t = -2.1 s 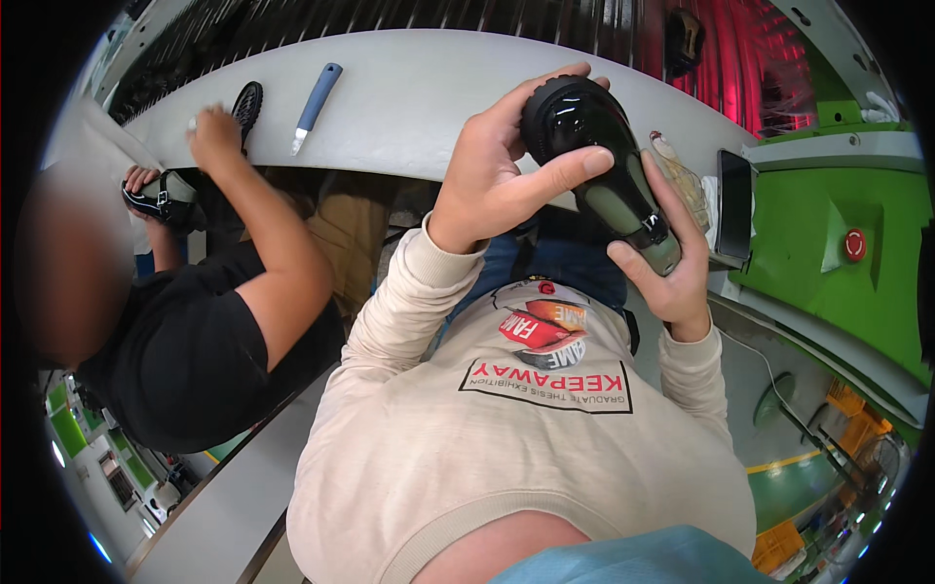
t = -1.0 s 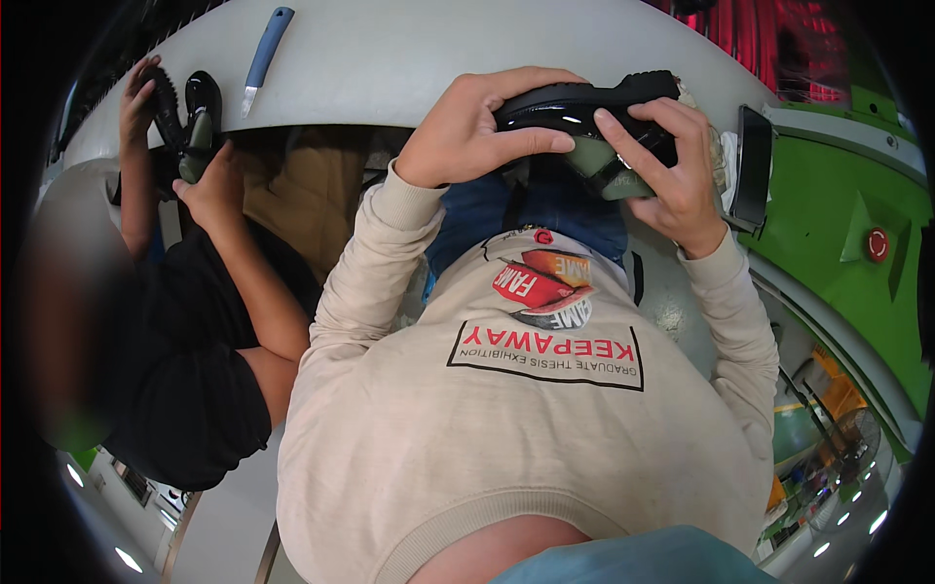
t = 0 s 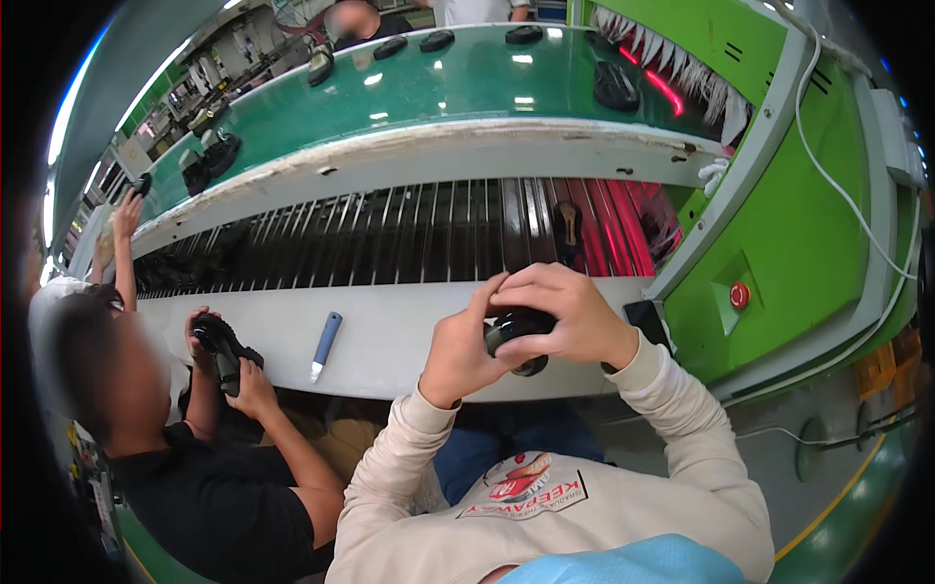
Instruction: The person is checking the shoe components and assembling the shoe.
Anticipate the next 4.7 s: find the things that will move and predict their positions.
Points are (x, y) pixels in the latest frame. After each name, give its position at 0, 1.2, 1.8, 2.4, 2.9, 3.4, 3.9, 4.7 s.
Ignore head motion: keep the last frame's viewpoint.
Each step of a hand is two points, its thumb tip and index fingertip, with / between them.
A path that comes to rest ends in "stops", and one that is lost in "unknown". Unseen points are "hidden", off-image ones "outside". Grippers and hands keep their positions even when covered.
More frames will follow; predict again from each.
left hand: (535, 357)/(512, 280) (539, 350)/(519, 299) (539, 355)/(520, 302) (535, 365)/(499, 327) (530, 375)/(507, 320) (528, 370)/(507, 316) (536, 365)/(508, 314) (543, 370)/(509, 333)
right hand: (516, 345)/(509, 298) (569, 279)/(515, 266) (565, 277)/(527, 279) (586, 278)/(516, 263) (569, 286)/(519, 282) (564, 290)/(518, 290) (560, 289)/(518, 295) (536, 308)/(512, 310)

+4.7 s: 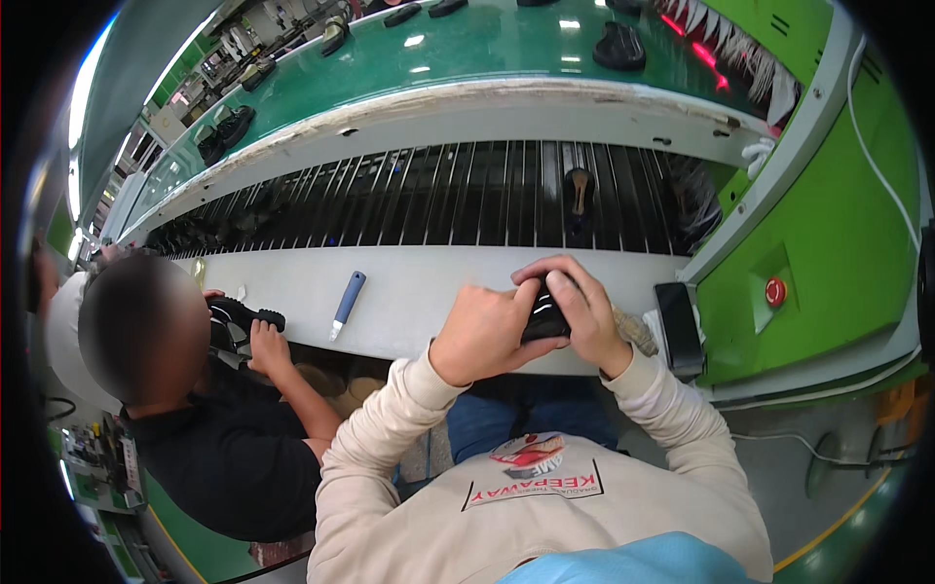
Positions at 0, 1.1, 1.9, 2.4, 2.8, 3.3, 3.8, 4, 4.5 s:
black patent strap shoe on green last: (545, 312) (527, 332) (523, 341) (529, 340) (531, 339) (547, 337) (556, 335) (556, 326) (525, 315)
left hand: (559, 342)/(526, 299) (532, 368)/(503, 321) (544, 374)/(504, 334) (534, 363)/(508, 332) (529, 367)/(505, 331) (537, 351)/(549, 305) (569, 360)/(560, 308) (543, 341)/(552, 300) (503, 334)/(472, 283)
right hand: (554, 276)/(530, 276) (546, 368)/(517, 331) (545, 374)/(521, 354) (556, 344)/(540, 316) (551, 346)/(529, 302) (571, 362)/(571, 321) (563, 358)/(573, 328) (557, 358)/(588, 297) (542, 346)/(564, 276)

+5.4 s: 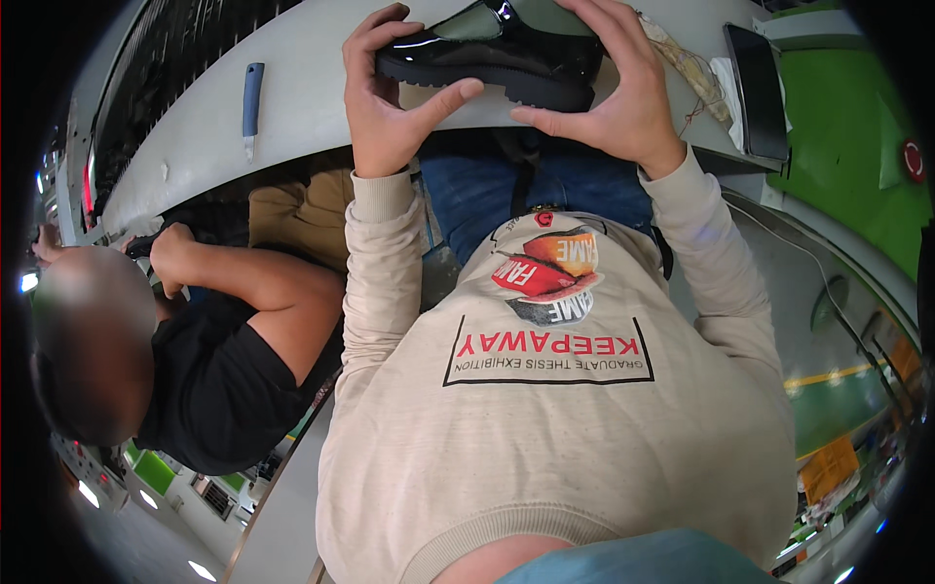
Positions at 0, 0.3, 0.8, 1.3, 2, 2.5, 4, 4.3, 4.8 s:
black patent strap shoe on green last: (497, 51) (488, 61) (495, 36) (506, 43) (437, 88) (448, 79) outside outside outside
left hand: (477, 87)/(414, 21) (478, 100)/(404, 40) (435, 62)/(382, 18) (474, 11)/outside (277, 44)/(368, 3) (292, 27)/(378, 12) (342, 33)/outside outside outside
right hand: (530, 117)/outside (523, 124)/(552, 5) (518, 90)/outside (530, 121)/(546, 1) (471, 163)/(468, 39) (469, 156)/(478, 20) (470, 46)/outside outside outside

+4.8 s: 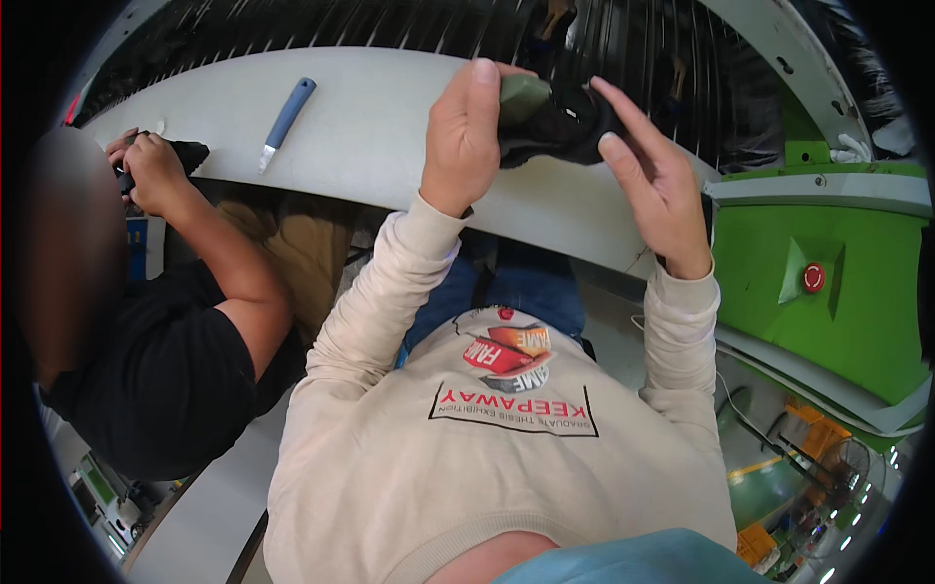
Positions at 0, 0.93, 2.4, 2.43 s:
right hand: (601, 149)/(602, 87) (549, 207)/(612, 128) (628, 98)/(664, 68) (628, 95)/(665, 65)

